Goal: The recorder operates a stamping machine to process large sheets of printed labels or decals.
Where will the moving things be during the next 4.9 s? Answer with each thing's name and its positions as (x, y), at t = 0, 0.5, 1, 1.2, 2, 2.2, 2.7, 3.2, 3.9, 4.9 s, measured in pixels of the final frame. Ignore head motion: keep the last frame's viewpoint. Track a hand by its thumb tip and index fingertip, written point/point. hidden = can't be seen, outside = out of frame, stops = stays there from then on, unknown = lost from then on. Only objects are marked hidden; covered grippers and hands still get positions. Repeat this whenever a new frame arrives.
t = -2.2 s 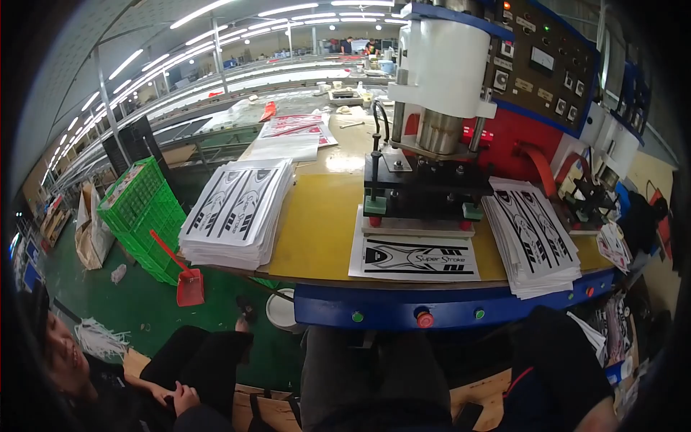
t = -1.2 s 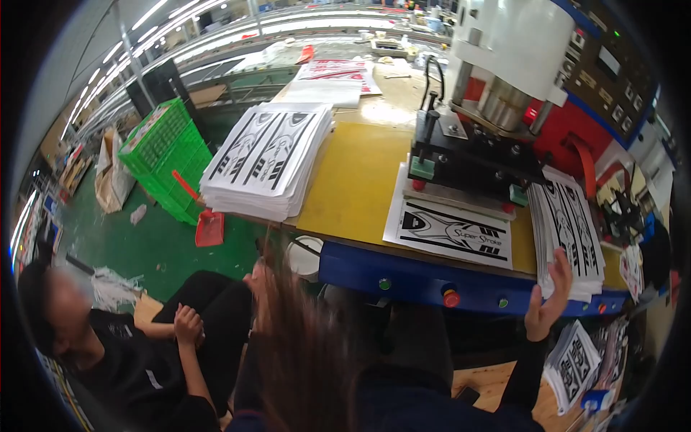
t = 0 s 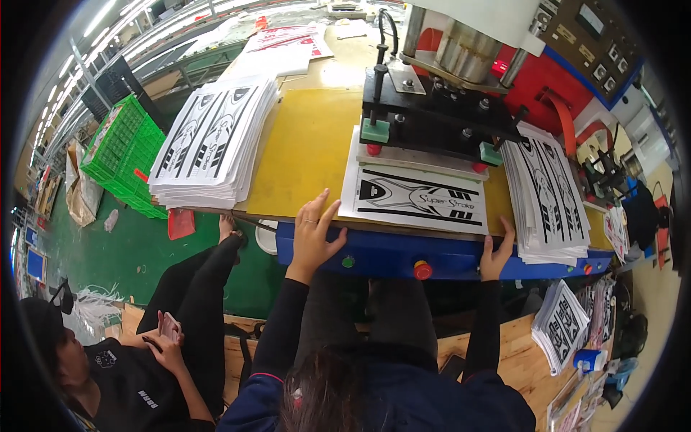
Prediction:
left hand: (341, 227)/(341, 202) (328, 217)/(330, 198) stops

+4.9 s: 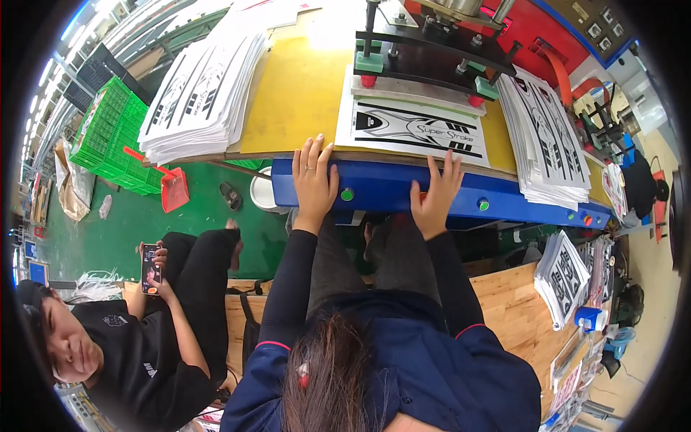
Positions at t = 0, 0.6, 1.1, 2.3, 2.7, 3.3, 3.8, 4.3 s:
white sheet with black Super Stroke decals: (413, 123) (413, 123) (413, 123) (413, 123) (413, 123) (410, 130) (420, 149) (422, 151)
left hand: (333, 165)/(331, 143) (330, 166)/(329, 146) (330, 167)/(328, 148) (332, 166)/(332, 145) (335, 165)/(341, 146) (330, 169)/(325, 164) (312, 164)/(315, 150) (263, 129)/(275, 109)
right hand: (420, 183)/(429, 159) (415, 208)/(421, 194) (409, 212)/(407, 203) (438, 199)/(441, 183) (466, 182)/(474, 160) (471, 181)/(469, 174) (490, 198)/(492, 190) (535, 173)/(533, 154)

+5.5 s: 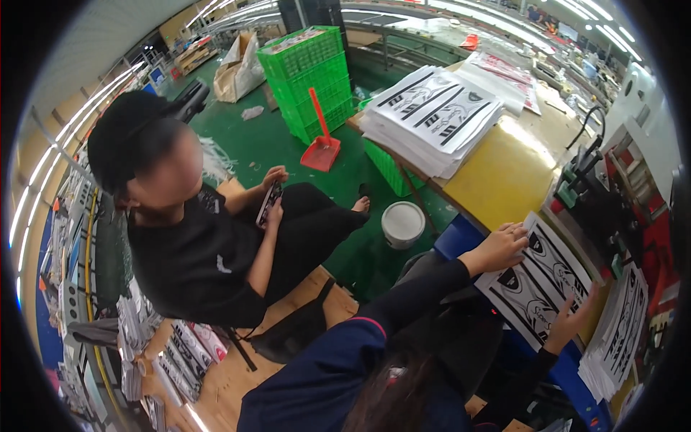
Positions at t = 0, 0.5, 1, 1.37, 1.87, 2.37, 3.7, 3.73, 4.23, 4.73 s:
white sheet with black Super Stroke decals: (537, 281) (535, 283) (523, 286) (529, 291) (536, 285) (544, 279) (565, 252) stops
left hand: (522, 259)/(525, 245) (522, 260)/(525, 246) (516, 290)/(535, 277) (488, 261)/(502, 252) (494, 244)/(509, 231) (493, 244)/(505, 232) (515, 227)/(523, 215) stops
right hand: (576, 294)/(594, 282) (554, 300)/(568, 291) (538, 301)/(548, 286) (551, 319)/(562, 307) (560, 315)/(579, 303) (565, 321)/(573, 317) (582, 308)/(589, 300) stops

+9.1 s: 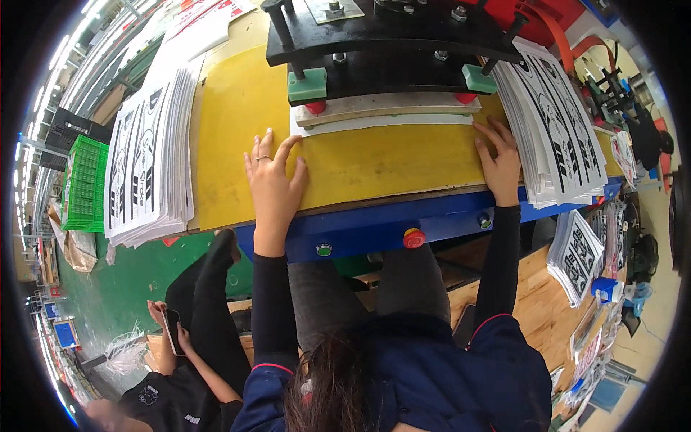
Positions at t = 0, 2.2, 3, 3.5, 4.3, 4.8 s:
right hand: (478, 140)/(476, 124) (478, 140)/(476, 124) (477, 140)/(476, 123) (479, 141)/(476, 124) (481, 140)/(481, 121) (481, 134)/(488, 109)

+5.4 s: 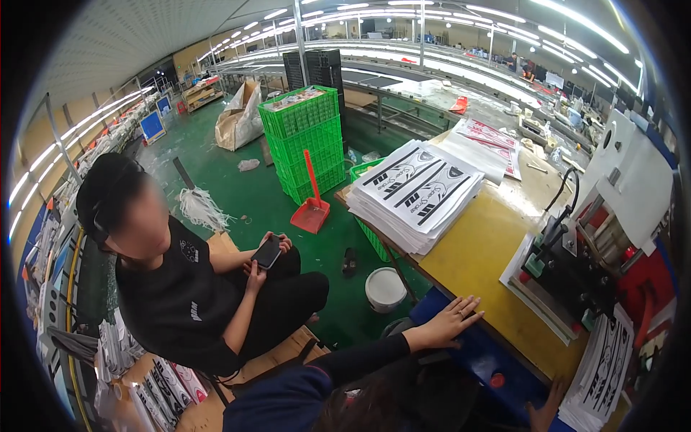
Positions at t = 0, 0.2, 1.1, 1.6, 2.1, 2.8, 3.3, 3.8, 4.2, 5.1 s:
right hand: (528, 400)/(559, 375) (529, 403)/(557, 376) (530, 409)/(557, 385) (529, 402)/(557, 375) (516, 393)/(537, 374) (533, 405)/(548, 391) (492, 381)/(502, 375) (488, 382)/(501, 375) (490, 383)/(503, 372) (503, 381)/(507, 383)

